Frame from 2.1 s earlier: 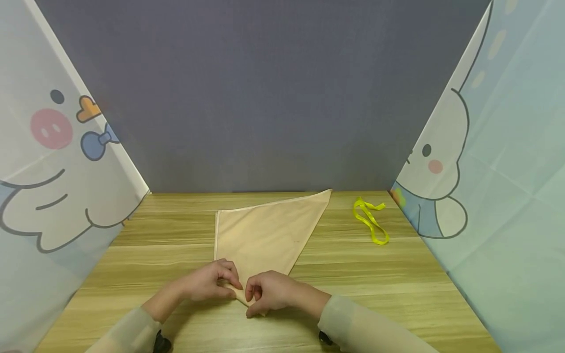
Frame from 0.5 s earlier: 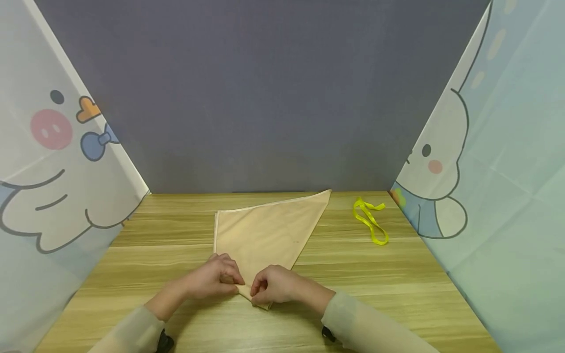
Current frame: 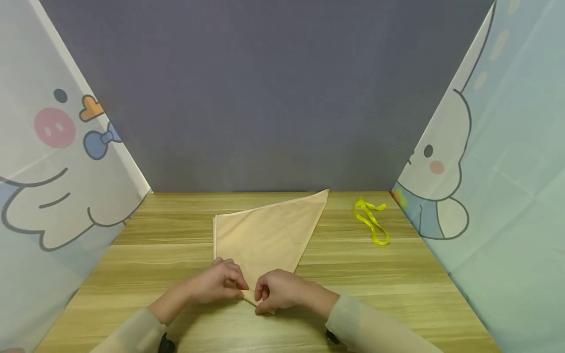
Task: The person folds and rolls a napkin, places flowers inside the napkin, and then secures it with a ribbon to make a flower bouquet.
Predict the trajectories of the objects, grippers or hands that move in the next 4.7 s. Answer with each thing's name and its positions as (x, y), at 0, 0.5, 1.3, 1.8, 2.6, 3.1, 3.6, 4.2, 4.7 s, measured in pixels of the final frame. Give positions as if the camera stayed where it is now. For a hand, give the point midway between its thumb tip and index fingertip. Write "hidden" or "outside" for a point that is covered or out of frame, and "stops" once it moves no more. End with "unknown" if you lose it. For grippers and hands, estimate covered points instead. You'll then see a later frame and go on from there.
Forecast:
left hand: (241, 303) (243, 296) (243, 298) (245, 303) (248, 293) (249, 296) (249, 302) (253, 304) (253, 296)
right hand: (254, 317) (257, 307) (258, 303) (258, 310) (262, 304) (262, 305) (265, 310) (270, 313) (270, 303)

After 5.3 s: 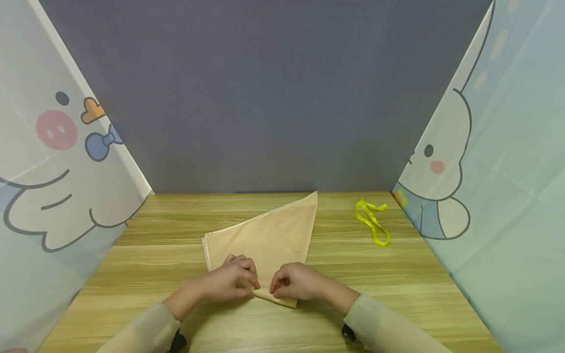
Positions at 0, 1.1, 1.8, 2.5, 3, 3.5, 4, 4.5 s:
left hand: (254, 301) (262, 301) (262, 300) (270, 303) (268, 308) (268, 300) (267, 302) (271, 308)
right hand: (271, 304) (280, 306) (279, 302) (285, 303) (284, 309) (285, 301) stops

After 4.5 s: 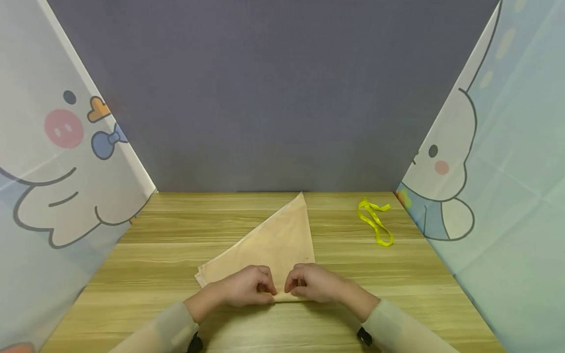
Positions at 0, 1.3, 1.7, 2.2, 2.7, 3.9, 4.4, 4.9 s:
left hand: (273, 307) (276, 296) (276, 297) (275, 305) (276, 301) (275, 287) (274, 292) (274, 294)
right hand: (289, 301) (293, 296) (293, 293) (292, 297) (292, 297) (291, 284) (292, 289) (292, 291)

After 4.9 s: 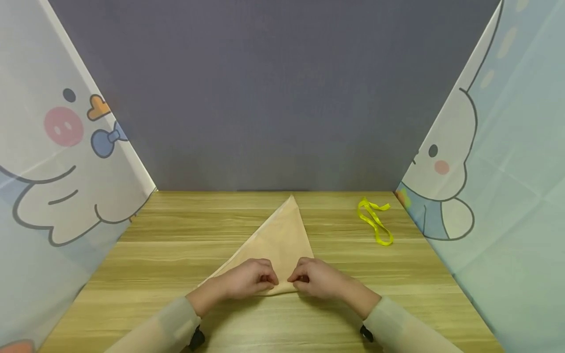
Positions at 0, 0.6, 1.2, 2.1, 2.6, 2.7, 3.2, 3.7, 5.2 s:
left hand: (274, 293) (267, 301) (264, 289) stops

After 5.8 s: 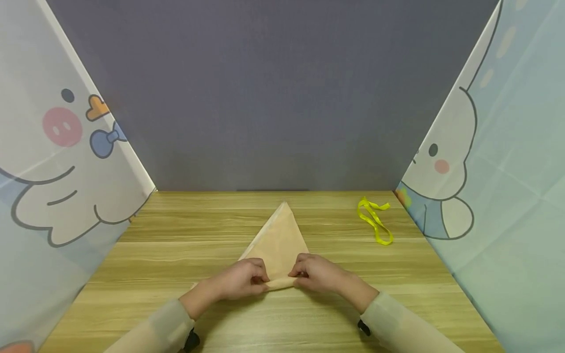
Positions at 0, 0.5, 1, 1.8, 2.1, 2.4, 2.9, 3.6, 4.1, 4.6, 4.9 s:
left hand: (266, 295) (266, 284) (267, 286) (271, 289) (269, 285) (270, 279) (271, 282) (275, 288) (273, 283) (273, 285) (273, 289)

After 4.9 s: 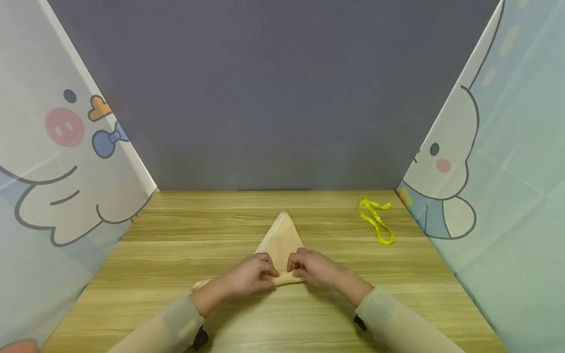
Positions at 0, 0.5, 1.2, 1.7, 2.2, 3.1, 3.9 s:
left hand: (275, 288) (275, 287) (273, 280) (272, 282) (274, 288) (271, 277) (272, 281)

